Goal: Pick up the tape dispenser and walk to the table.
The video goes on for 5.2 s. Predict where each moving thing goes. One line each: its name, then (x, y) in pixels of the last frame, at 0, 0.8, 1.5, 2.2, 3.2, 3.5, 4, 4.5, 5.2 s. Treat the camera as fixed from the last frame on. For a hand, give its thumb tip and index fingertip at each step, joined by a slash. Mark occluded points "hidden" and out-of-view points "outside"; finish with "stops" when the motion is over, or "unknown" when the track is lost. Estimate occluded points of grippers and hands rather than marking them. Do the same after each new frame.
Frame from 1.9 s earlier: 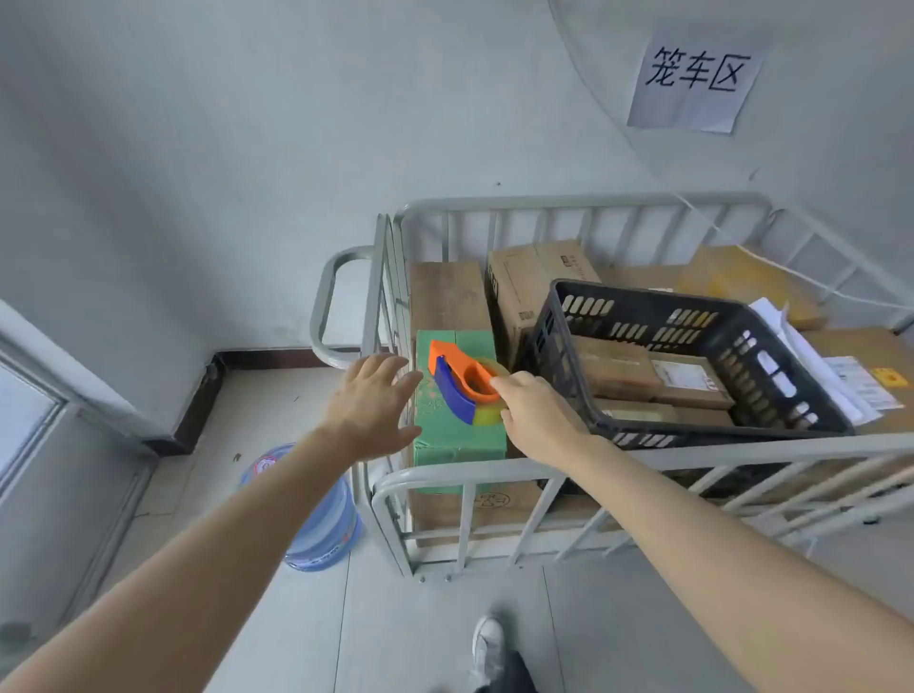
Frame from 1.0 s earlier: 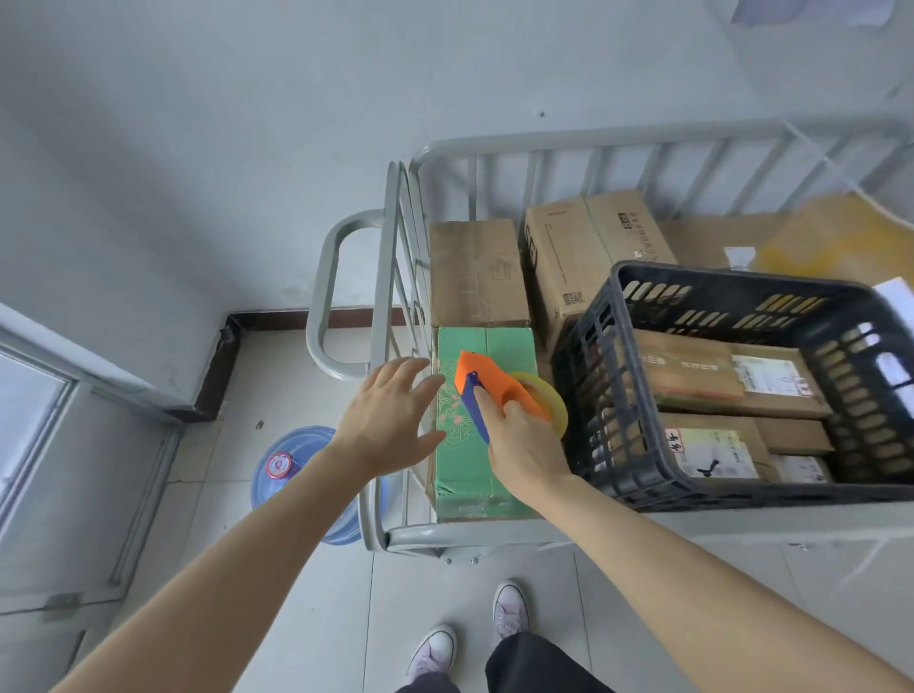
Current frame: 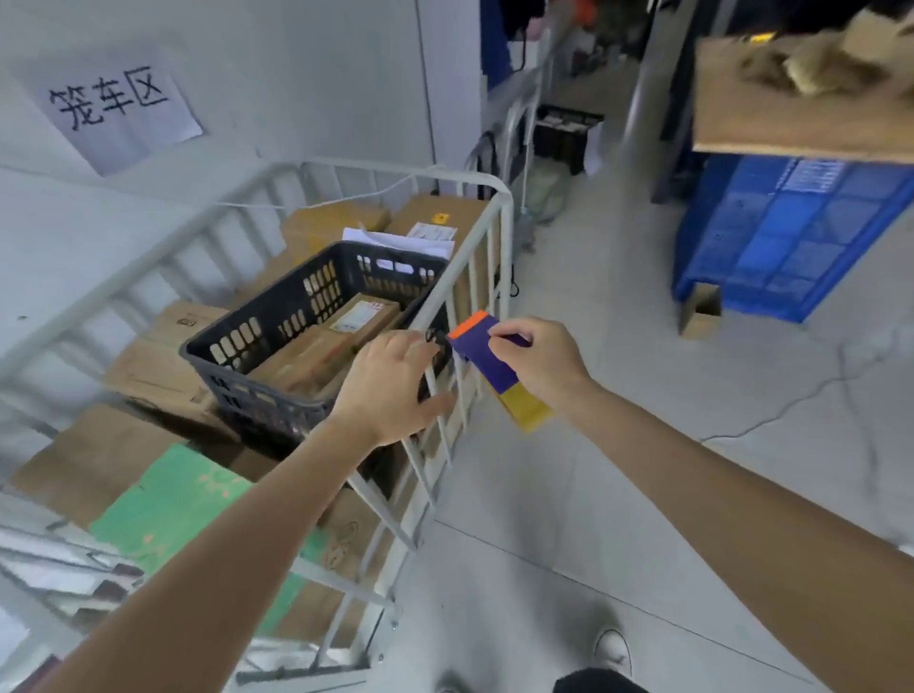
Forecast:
orange and blue tape dispenser: (498, 369) outside outside outside outside outside outside outside (860, 59)
left hand: (451, 396)/(435, 349) outside outside outside outside outside outside outside outside
right hand: (494, 340)/(485, 332) outside outside outside outside outside outside outside outside/(913, 10)

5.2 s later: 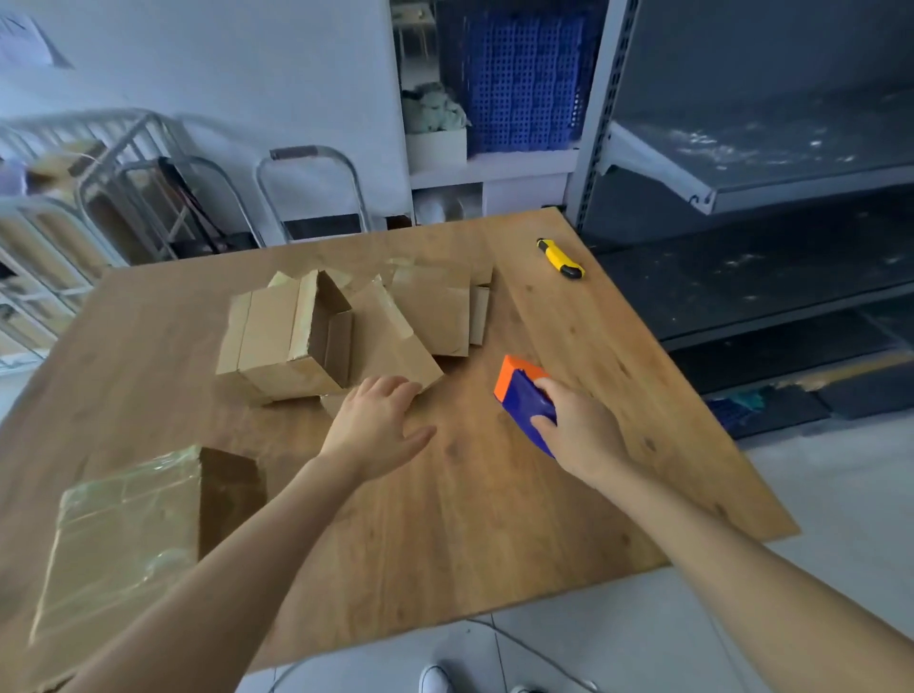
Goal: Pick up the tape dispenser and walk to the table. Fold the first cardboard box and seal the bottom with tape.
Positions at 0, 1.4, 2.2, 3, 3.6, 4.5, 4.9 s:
orange and blue tape dispenser: (528, 406) (573, 386) stops
small cardboard box covered in glossy tape: (136, 543) (136, 543) (156, 537) (351, 440) (422, 425) (417, 431) (414, 437)
left hand: (434, 420)/(421, 380) (286, 446)/(263, 409) (120, 512)/(84, 489) (260, 396)/(288, 415) (360, 428)/(345, 370) (371, 408)/(353, 390) (372, 406)/(379, 367)
right hand: (537, 409)/(535, 385) (394, 426)/(387, 396) (162, 482)/(203, 467) (378, 460)/(413, 354) (468, 429)/(478, 345) (459, 396)/(477, 360) (459, 393)/(437, 351)

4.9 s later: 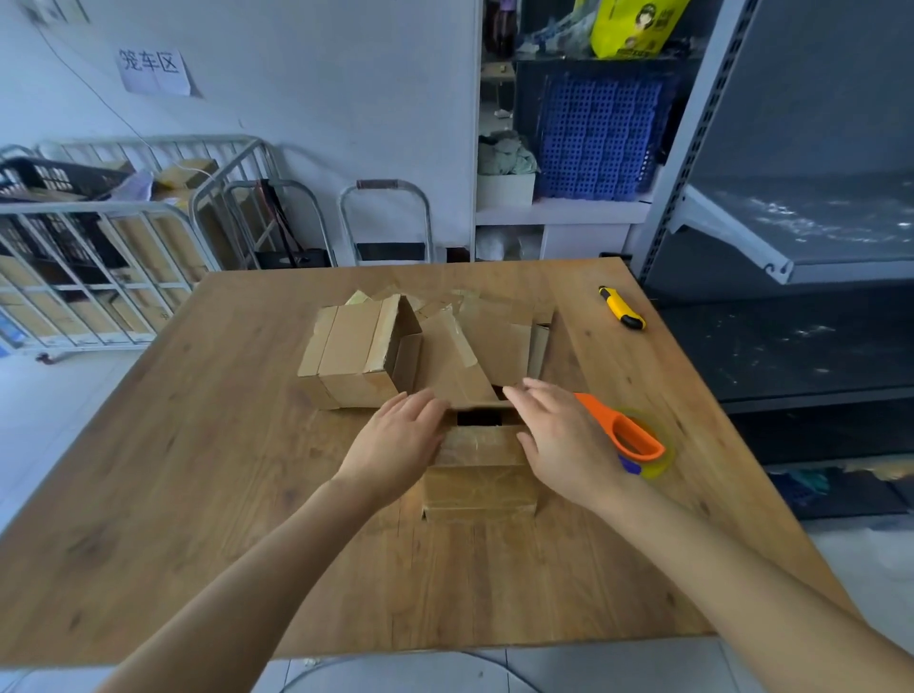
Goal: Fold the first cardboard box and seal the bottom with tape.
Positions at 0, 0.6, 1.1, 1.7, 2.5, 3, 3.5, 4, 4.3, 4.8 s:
orange and blue tape dispenser: (628, 436) (628, 436) (628, 436) (596, 432) (532, 388) (530, 394) stops
small cardboard box covered in glossy tape: (478, 460) (481, 450) (491, 455) (495, 453) (483, 467) stops
left hand: (443, 426)/(452, 391) (479, 483)/(457, 411) (463, 441)/(480, 413) (462, 446)/(477, 417) (460, 446)/(476, 417) (401, 397)/(420, 384) (434, 369)/(456, 400) (442, 398)/(453, 399) (447, 396)/(456, 394) (436, 404)/(448, 407)
right hand: (523, 426)/(506, 384) (494, 465)/(511, 438) (567, 417)/(561, 421) (605, 452)/(604, 403) (530, 361)/(513, 347) (513, 355)/(493, 351) (514, 357)/(495, 352) (511, 359)/(492, 355) (516, 356)/(496, 350) (511, 363)/(488, 353)

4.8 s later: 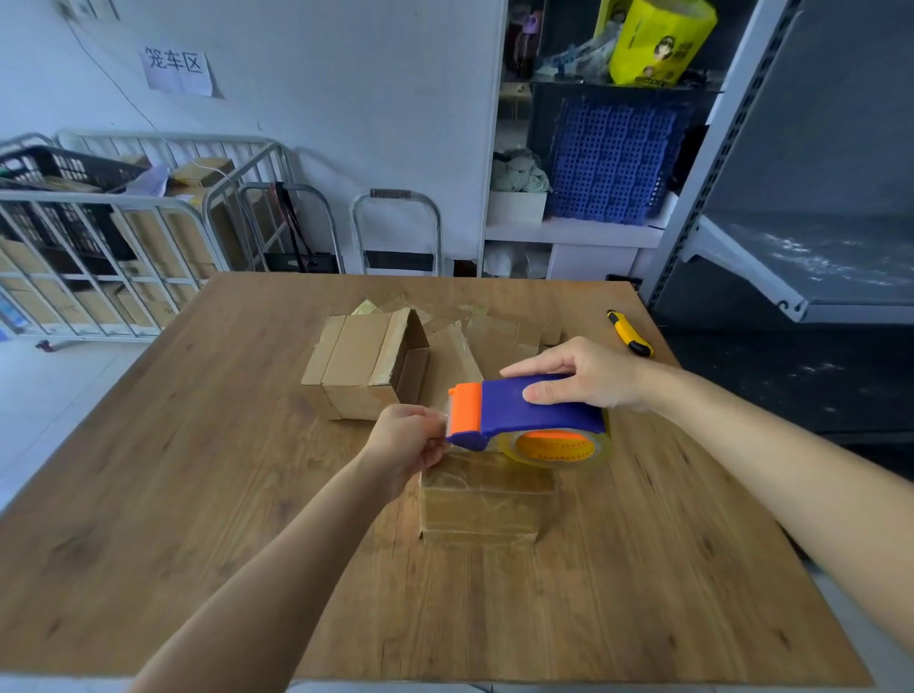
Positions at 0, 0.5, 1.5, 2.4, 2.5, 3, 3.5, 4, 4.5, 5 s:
orange and blue tape dispenser: (528, 419) (551, 418) (556, 424) (558, 424) (558, 425) (560, 429) (568, 430) (691, 473) (682, 497) (647, 501)
left hand: (442, 424)/(454, 428) (442, 425)/(450, 423) (421, 416)/(415, 439) (417, 440)/(420, 462) (422, 439)/(426, 466) (415, 415)/(420, 413) (460, 512)/(469, 411) (459, 511)/(476, 411) (458, 515)/(492, 414) (459, 508)/(488, 410)
right hand: (522, 388)/(499, 376) (550, 392)/(518, 379) (546, 426)/(514, 399) (545, 423)/(514, 397) (545, 424)/(513, 396) (545, 425)/(516, 397) (550, 414)/(522, 392) (671, 451)/(632, 425) (666, 486)/(631, 454) (628, 500)/(601, 462)

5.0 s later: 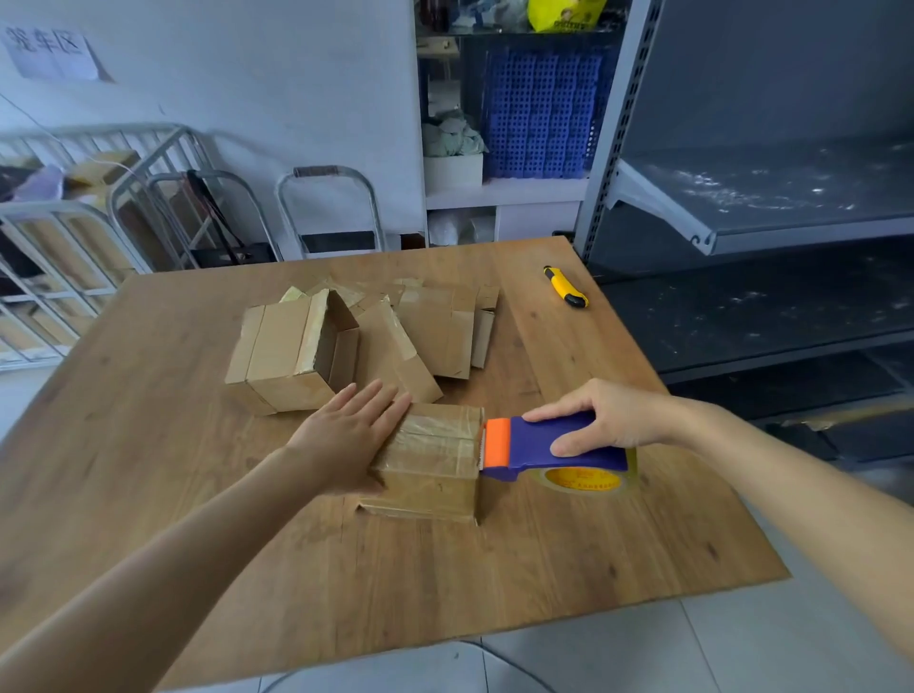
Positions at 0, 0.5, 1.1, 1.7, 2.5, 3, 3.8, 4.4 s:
orange and blue tape dispenser: (560, 449) (585, 456) (613, 468) (558, 479) (577, 467) (576, 476) stops
small cardboard box covered in glossy tape: (424, 460) (407, 455) (409, 455) (406, 456) (413, 451) (406, 459) (414, 464) (404, 438)
left hand: (393, 484)/(411, 383) (478, 478)/(497, 412) (478, 480)/(496, 413) (482, 487)/(503, 432) (483, 478)/(494, 409) (477, 483)/(479, 391) (452, 431)/(438, 377) (352, 411)/(364, 392)
right hand: (548, 450)/(520, 417) (581, 457)/(552, 415) (592, 470)/(563, 431) (516, 442)/(509, 445) (551, 483)/(578, 435) (484, 451)/(488, 454) (467, 440)/(465, 465) (463, 447)/(461, 440)

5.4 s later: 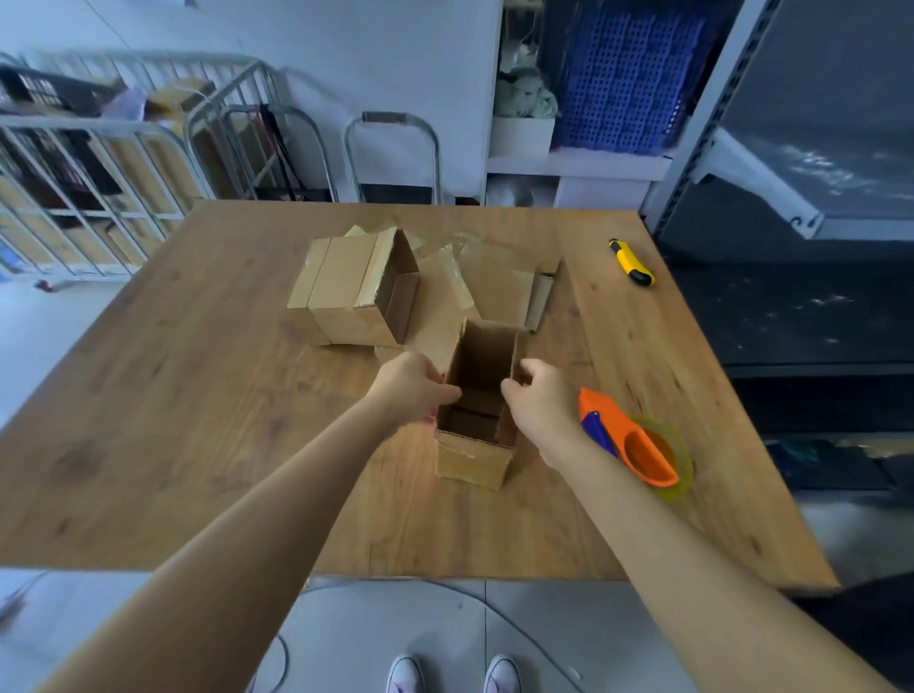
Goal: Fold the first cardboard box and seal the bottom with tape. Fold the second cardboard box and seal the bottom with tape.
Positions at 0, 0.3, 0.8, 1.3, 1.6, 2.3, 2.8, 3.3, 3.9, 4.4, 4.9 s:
small cardboard box covered in glossy tape: (480, 404) (480, 363) (338, 258) (176, 254) (162, 211) (193, 196) stops
small plain brown cardboard box: (353, 289) (353, 289) (353, 289) (353, 289) (353, 289) (353, 289) (353, 289) (362, 292) (388, 335) (376, 414) (402, 421)
left hand: (457, 385)/(442, 387) (415, 365)/(423, 364) (253, 259)/(272, 266) (102, 252)/(125, 259) (93, 198)/(113, 220) (152, 218)/(148, 222) (260, 248)/(254, 249) (304, 268)/(313, 278) (348, 297)/(380, 293) (358, 385)/(379, 385) (354, 391)/(350, 363)
right hand: (507, 374)/(506, 369) (549, 346)/(552, 355) (398, 247)/(385, 222) (170, 263)/(212, 242) (193, 211)/(205, 202) (209, 173)/(227, 177) (333, 213)/(340, 215) (388, 266)/(405, 262) (426, 349)/(450, 276) (408, 450)/(439, 351) (445, 451)/(474, 351)

